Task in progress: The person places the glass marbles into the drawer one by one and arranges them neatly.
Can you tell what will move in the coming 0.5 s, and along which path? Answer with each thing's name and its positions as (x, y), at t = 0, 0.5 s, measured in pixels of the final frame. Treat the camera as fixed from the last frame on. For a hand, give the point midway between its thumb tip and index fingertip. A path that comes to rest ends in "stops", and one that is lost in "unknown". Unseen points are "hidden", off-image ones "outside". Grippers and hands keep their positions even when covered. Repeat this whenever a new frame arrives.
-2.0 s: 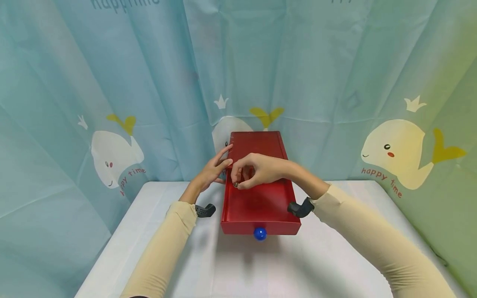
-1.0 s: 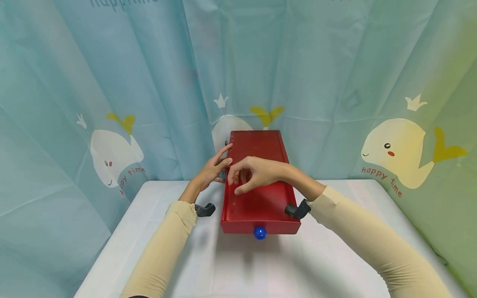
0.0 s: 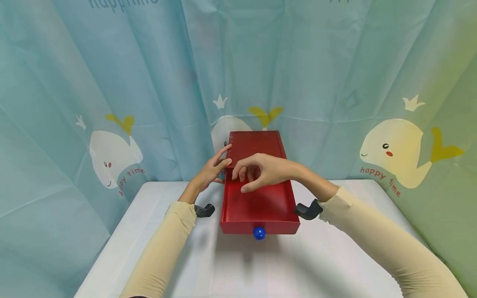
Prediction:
right hand: (239, 187) (254, 180)

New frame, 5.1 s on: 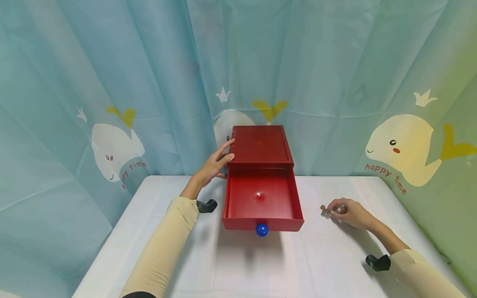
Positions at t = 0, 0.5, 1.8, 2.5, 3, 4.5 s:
greenish glass marble: (329, 212) (329, 212) (334, 188) (332, 162) (329, 152) (265, 164)
right hand: (330, 215) (330, 215) (335, 192) (334, 167) (331, 158) (267, 167)

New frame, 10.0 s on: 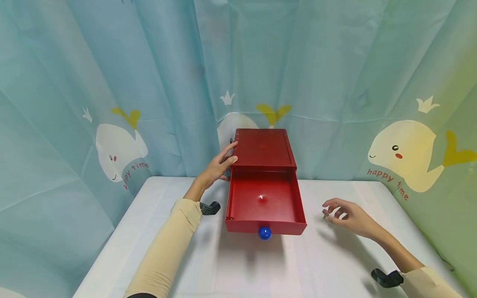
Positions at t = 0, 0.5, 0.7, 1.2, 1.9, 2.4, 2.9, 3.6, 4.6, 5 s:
clear glass marble: (330, 221) (330, 221) (330, 221) (330, 220) (330, 219) (330, 219) (331, 218) (332, 204) (325, 169) (317, 167)
right hand: (325, 215) (331, 221) (331, 221) (331, 223) (331, 223) (331, 223) (332, 222) (332, 206) (325, 173) (318, 170)

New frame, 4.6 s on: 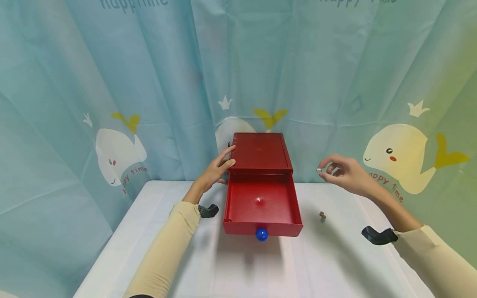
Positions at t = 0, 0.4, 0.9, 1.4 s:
clear glass marble: (319, 170) (312, 168) (294, 171) (270, 173)
right hand: (321, 175) (314, 172) (296, 174) (273, 176)

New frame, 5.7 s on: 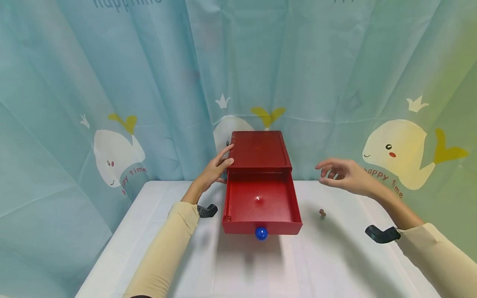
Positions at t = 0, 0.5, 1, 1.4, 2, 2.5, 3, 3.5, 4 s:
right hand: (320, 177) (321, 192) (322, 207) (322, 217) (323, 219) (323, 219) (324, 218) (323, 219) (325, 211)

